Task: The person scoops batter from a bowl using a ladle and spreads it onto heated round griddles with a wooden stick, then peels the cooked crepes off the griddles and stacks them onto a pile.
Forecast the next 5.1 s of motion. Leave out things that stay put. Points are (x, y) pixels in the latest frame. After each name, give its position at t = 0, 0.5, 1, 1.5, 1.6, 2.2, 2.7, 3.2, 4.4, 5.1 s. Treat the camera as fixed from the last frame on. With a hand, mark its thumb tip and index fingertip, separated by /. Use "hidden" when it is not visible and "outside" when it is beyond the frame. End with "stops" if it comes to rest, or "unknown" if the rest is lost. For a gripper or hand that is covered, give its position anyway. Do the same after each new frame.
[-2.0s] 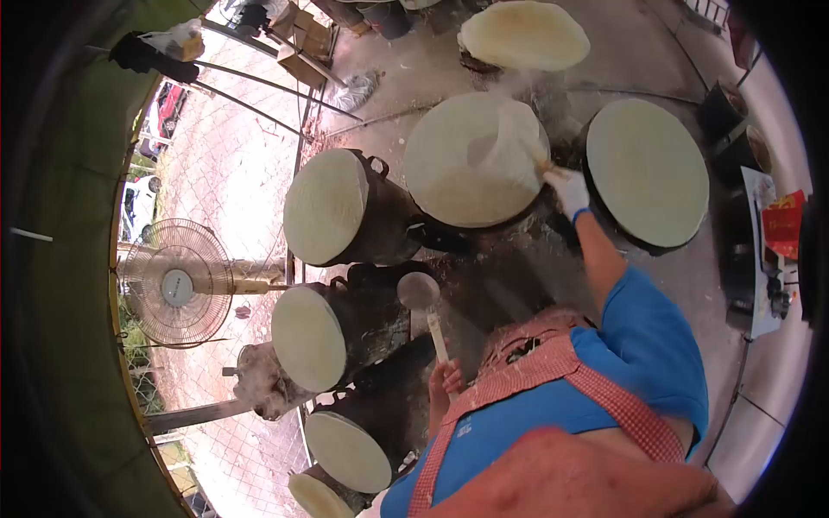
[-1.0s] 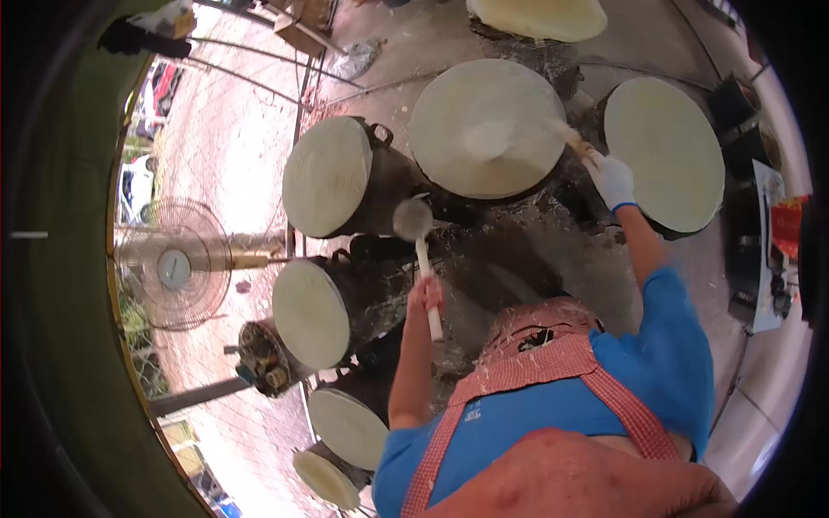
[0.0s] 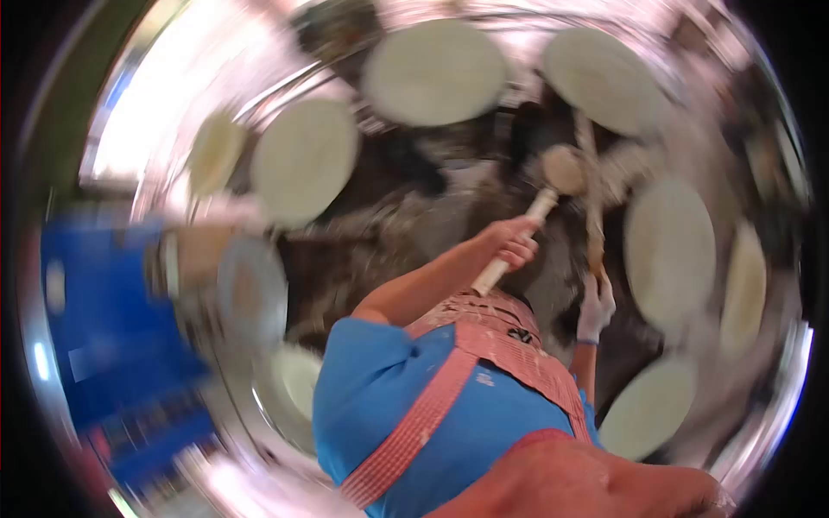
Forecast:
metal ladle with pale handle: (538, 211) (353, 381) (358, 427) (355, 408) (337, 421) outside (286, 500) (266, 498) (291, 473) (250, 376)
flat wooden spreading stick: (592, 194) (363, 248) (329, 407) (341, 397) (335, 400) (206, 466) (272, 428) (254, 434) (295, 415) (294, 284)
left hand: (535, 220)/(533, 227) (364, 386)/(363, 387) (360, 423)/(360, 424) (356, 406)/(359, 407) (338, 418)/(339, 417) outside (301, 501)/(295, 495) (274, 500)/(280, 503) (293, 474)/(294, 472) (253, 375)/(256, 378)
right hand: (592, 277)/(601, 268) (424, 259)/(426, 250) (324, 393)/(325, 386) (348, 390)/(345, 378) (346, 392)/(344, 379) (230, 443)/(219, 434) (290, 409)/(284, 397) (270, 416)/(265, 403) (312, 401)/(312, 386) (330, 265)/(338, 248)

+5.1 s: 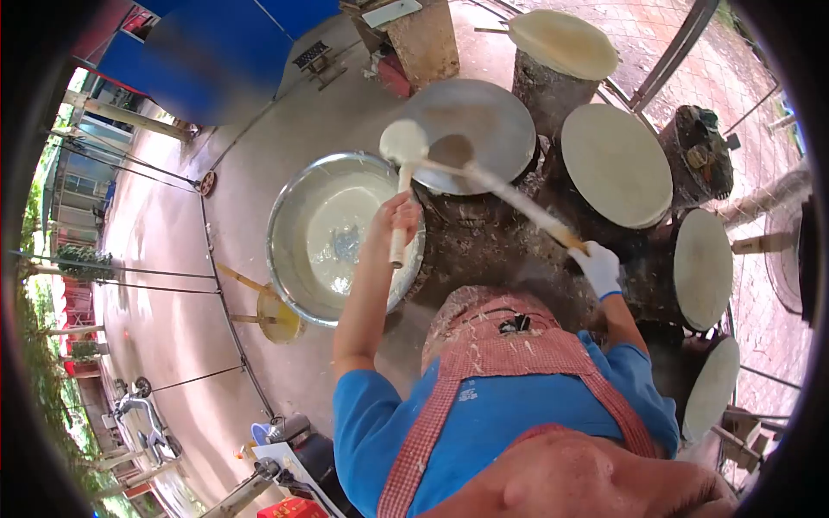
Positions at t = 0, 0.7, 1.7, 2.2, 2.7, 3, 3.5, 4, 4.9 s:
metal ladle with pale handle: (403, 188) (432, 102) (385, 208) (380, 248) (382, 274) (380, 287) (381, 304) (383, 329) (350, 346)
flat wooden spreading stick: (525, 206) (507, 122) (461, 130) (499, 125) (484, 105) (477, 135) (445, 105) (458, 127) (508, 203)
left hand: (405, 192)/(406, 199) (430, 134)/(423, 106) (387, 246)/(375, 218) (402, 278)/(377, 260) (409, 295)/(385, 285) (406, 304)/(382, 297) (403, 316)/(383, 308) (407, 340)/(392, 334) (356, 361)/(359, 367)
right hand: (572, 252)/(584, 250) (524, 163)/(524, 159) (483, 166)/(483, 168) (526, 142)/(522, 144) (506, 111)/(505, 118) (518, 137)/(517, 142) (503, 122)/(497, 121) (491, 122)/(485, 121) (524, 255)/(528, 251)

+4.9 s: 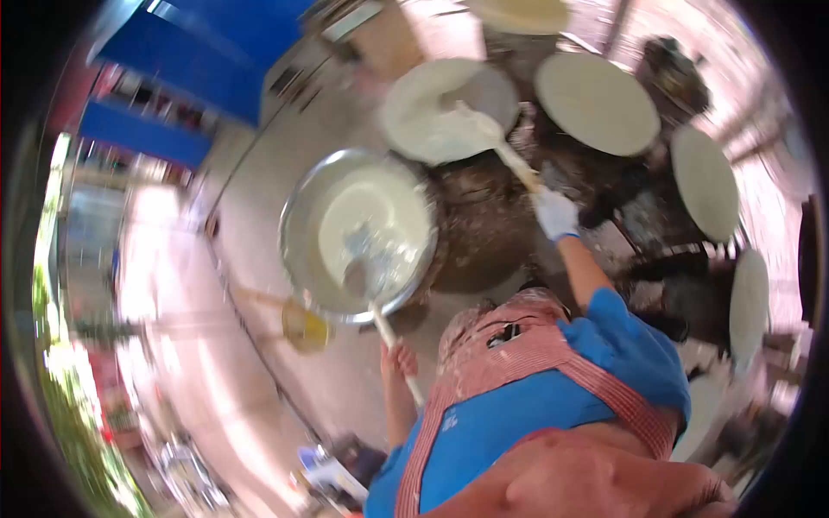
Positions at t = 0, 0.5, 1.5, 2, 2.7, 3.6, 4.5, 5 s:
metal ladle with pale handle: (382, 326) (384, 316) (426, 270) (403, 291) (401, 231) (435, 199) (543, 235) (535, 267)
flat wooden spreading stick: (505, 153) (484, 132) (500, 84) (513, 98) (503, 104) (506, 149) (632, 181) (564, 151)
left hand: (391, 341)/(396, 347) (398, 339)/(402, 349) (442, 297)/(438, 305) (415, 310)/(413, 321) (401, 241)/(404, 253) (429, 205)/(435, 198) (539, 247)/(548, 241) (530, 280)/(531, 295)
right hand: (533, 197)/(536, 195) (500, 156)/(503, 156) (511, 101)/(514, 101) (529, 125)/(526, 126) (533, 125)/(535, 123) (536, 183)/(541, 161) (663, 238)/(670, 225) (613, 150)/(613, 140)

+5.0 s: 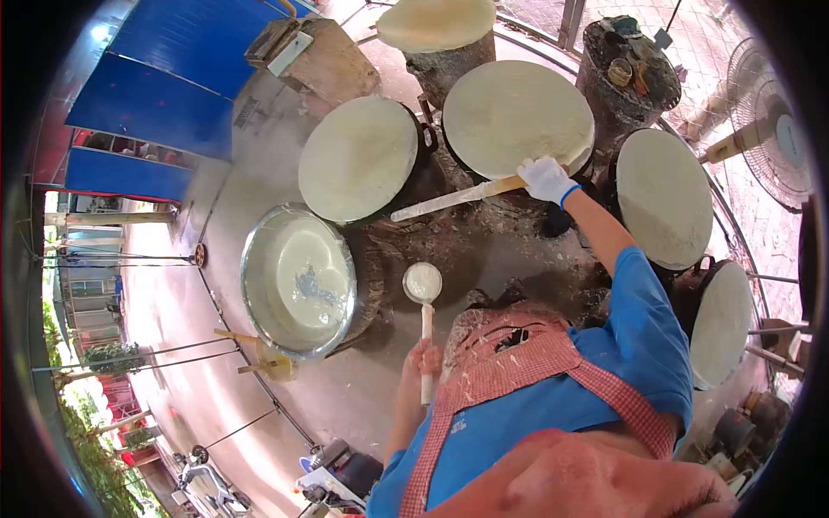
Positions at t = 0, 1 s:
metal ladle with pale handle: (426, 326) (412, 268)
thin round crepe: (518, 118) (553, 2)
left hand: (421, 339)/(419, 354) (414, 286)/(419, 271)
right hand: (526, 185)/(525, 173) outside

